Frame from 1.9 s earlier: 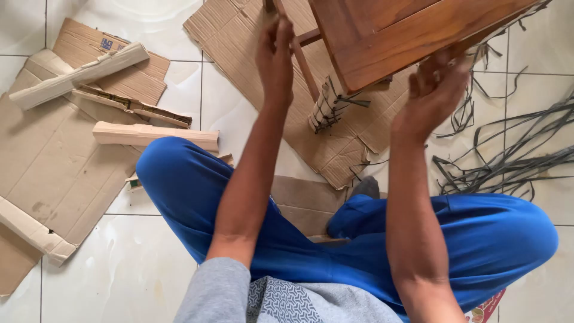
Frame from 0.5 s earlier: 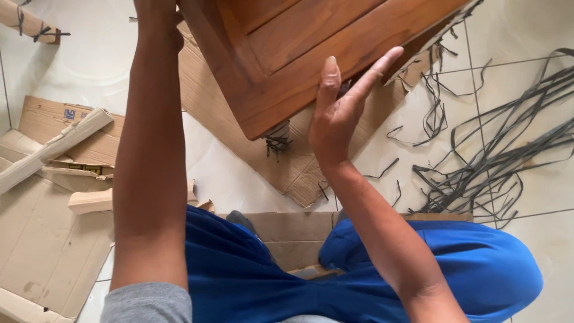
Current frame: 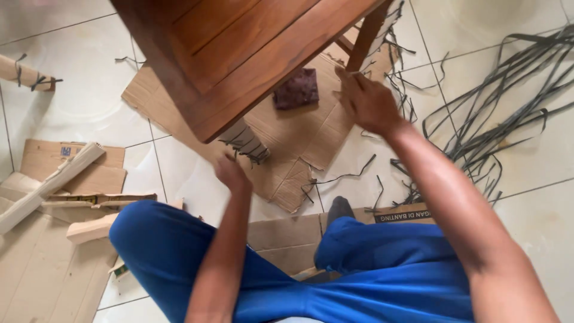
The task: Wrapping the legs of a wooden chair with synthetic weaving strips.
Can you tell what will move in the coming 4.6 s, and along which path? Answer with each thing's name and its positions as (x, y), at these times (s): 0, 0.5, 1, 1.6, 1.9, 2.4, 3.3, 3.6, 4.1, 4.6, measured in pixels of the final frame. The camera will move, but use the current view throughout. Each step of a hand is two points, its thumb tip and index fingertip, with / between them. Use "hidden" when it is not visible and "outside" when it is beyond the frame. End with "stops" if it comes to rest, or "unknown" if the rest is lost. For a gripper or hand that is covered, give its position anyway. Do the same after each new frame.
wooden chair: (247, 49) (247, 49) (247, 49) (247, 49) (247, 49) (247, 49) (247, 49) (247, 49) (247, 49) (278, 46)
short black weaving strip: (345, 175) (345, 175) (345, 175) (345, 175) (345, 175) (345, 175) (345, 188) (337, 177) (341, 81) (309, 148)
left hand: (227, 156)/(229, 154) (324, 170)/(322, 143) (330, 175)/(323, 133) (329, 177)/(324, 136) (328, 175)/(324, 135) (329, 178)/(326, 143) (337, 195)/(341, 191) (332, 179)/(333, 174) (261, 173)/(261, 166) (129, 24)/(149, 27)
right hand: (340, 92)/(346, 70) (385, 101)/(392, 97) (379, 59)/(402, 43) (417, 76)/(421, 80) (409, 116)/(413, 123) (378, 139)/(379, 128) (363, 188)/(356, 175) (346, 183)/(347, 190) (345, 98)/(346, 106) (320, 68)/(322, 59)

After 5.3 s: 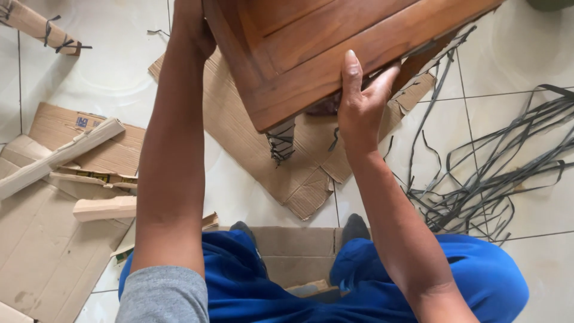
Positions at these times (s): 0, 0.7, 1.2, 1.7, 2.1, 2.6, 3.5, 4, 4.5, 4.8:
wooden chair: (323, 45) (314, 50) (305, 46) (295, 39) (303, 42) (307, 49) (306, 55) (295, 53) (286, 58) (288, 63)
flat corrugated cardboard sheet: (291, 130) (291, 130) (291, 121) (288, 112) (282, 116) (286, 130) (279, 130) (279, 121) (279, 124) (280, 134)
dark maroon folded cloth: (323, 107) (320, 98) (317, 90) (323, 81) (349, 85) (338, 89) (317, 97) (314, 83) (306, 84) (303, 88)
short black weaving strip: (335, 136) (327, 127) (324, 115) (341, 105) (369, 108) (405, 112) (397, 143) (391, 121) (396, 119) (410, 114)
right hand: (352, 63)/(380, 53) (357, 63)/(397, 42) (353, 48)/(384, 24) (363, 30)/(393, 8) (394, 28)/(405, 10) (423, 27)/(414, 15) (419, 63)/(420, 39) (401, 35)/(399, 20) (398, 32)/(390, 17) (414, 28)/(405, 18)

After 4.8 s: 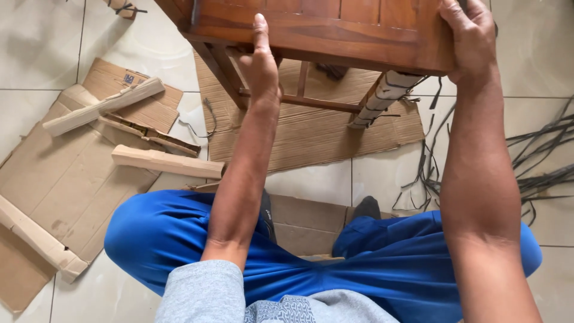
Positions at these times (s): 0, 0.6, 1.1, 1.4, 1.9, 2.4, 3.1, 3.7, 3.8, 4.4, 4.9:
folded cardboard sleeve: (149, 134) (149, 134) (149, 134) (149, 134) (133, 132) (190, 134) (296, 155) (299, 163) (300, 158) (287, 113) (288, 99)
short black weaving strip: (437, 92) (388, 151) (303, 154) (299, 153) (301, 153) (302, 151) (320, 147) (323, 151) (323, 146) (323, 115) (320, 106)
left hand: (256, 24)/(274, 52) (281, 135)/(271, 127) (235, 174)/(225, 164) (223, 169)/(217, 170) (205, 153)/(192, 151) (252, 156)/(239, 154) (335, 193)/(333, 181) (301, 155)/(294, 149) (301, 153)/(294, 148) (288, 117)/(288, 124) (283, 111)/(279, 117)
right hand: (452, 5)/outside (401, 131)/(387, 135) (307, 168)/(312, 171) (304, 169)/(307, 170) (305, 168)/(309, 169) (302, 161)/(307, 168) (314, 154)/(318, 157) (320, 175)/(322, 157) (322, 170)/(325, 153) (321, 130)/(325, 111) (321, 119)/(320, 105)

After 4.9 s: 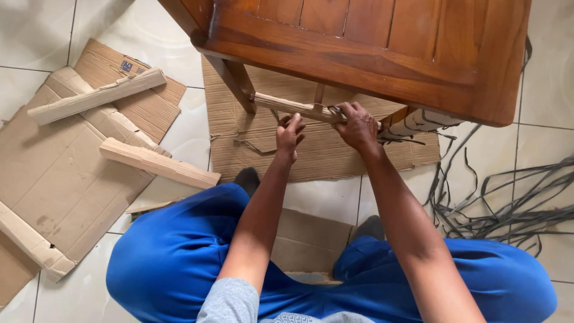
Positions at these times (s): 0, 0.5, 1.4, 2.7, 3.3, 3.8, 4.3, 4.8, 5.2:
folded cardboard sleeve: (312, 111) (313, 108) (315, 108) (316, 117) (315, 123) stops
short black weaving strip: (337, 111) (339, 110) (336, 115) (342, 122) (357, 131) (364, 130) (359, 140) (337, 152) (332, 158)
short black weaving strip: (260, 151) (260, 151) (260, 151) (278, 138) (299, 160) (328, 187) stops
left hand: (296, 112)/(290, 116) (270, 99)/(267, 101) (291, 113)/(286, 101) (279, 157)/(272, 140) (287, 178)/(288, 177) (315, 131)/(304, 127) (311, 129)/(303, 132) (339, 149)/(338, 147) (333, 148)/(329, 147)
right hand: (337, 125)/(337, 109) (335, 122)/(338, 105) (335, 123)/(334, 107) (341, 130)/(343, 119) (357, 119)/(355, 117) (373, 113)/(370, 113) (357, 147)/(349, 147) (336, 168)/(332, 171) (332, 171)/(333, 165)

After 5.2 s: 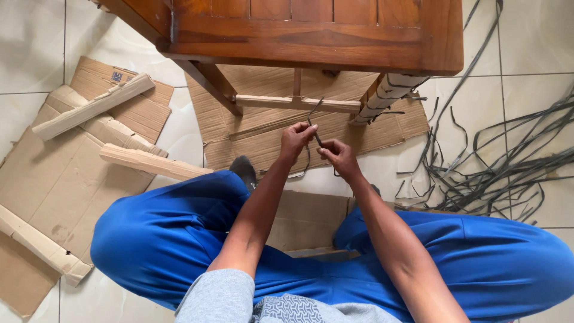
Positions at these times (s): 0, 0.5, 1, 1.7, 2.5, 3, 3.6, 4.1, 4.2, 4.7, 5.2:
short black weaving strip: (317, 138) (311, 135) (312, 146) (317, 148) (282, 155) (315, 156) (336, 159) (336, 158) (337, 162) (335, 153) (330, 148)
left hand: (317, 128)/(314, 128) (313, 133)/(310, 135) (304, 125)/(305, 132) (315, 154)/(316, 148) (278, 144)/(275, 141) (315, 152)/(312, 150) (324, 124)/(330, 115) (329, 118)/(337, 95) (331, 116)/(338, 92) (332, 119)/(330, 110) (338, 106)/(330, 104)
right hand: (318, 150)/(319, 144) (314, 141)/(315, 138) (315, 143)/(317, 143) (339, 133)/(339, 134) (375, 136)/(371, 140) (320, 141)/(319, 139) (337, 139)/(336, 141) (332, 142)/(334, 139) (331, 142)/(334, 138) (342, 126)/(342, 123) (336, 124)/(336, 121)

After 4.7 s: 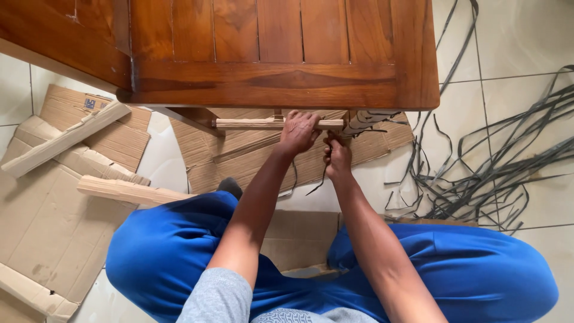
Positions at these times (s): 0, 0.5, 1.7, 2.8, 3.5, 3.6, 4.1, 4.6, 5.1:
short black weaving strip: (325, 166) (319, 161) (325, 120) (326, 130) stops
left hand: (319, 133)/(316, 124) (324, 120)/(316, 116) (323, 121)/(324, 118) (323, 118)/(323, 115) (325, 118)/(319, 121) (325, 116)/(317, 126) (324, 120)/(323, 118) (324, 126)/(325, 123) (326, 132)/(327, 127)
right hand: (330, 139)/(330, 135) (323, 137)/(323, 134) (333, 117)/(326, 122) (327, 142)/(326, 140) (319, 136)/(321, 134) (323, 139)/(322, 137) (324, 141)/(323, 143) (326, 142)/(328, 142) (323, 135)/(323, 137)

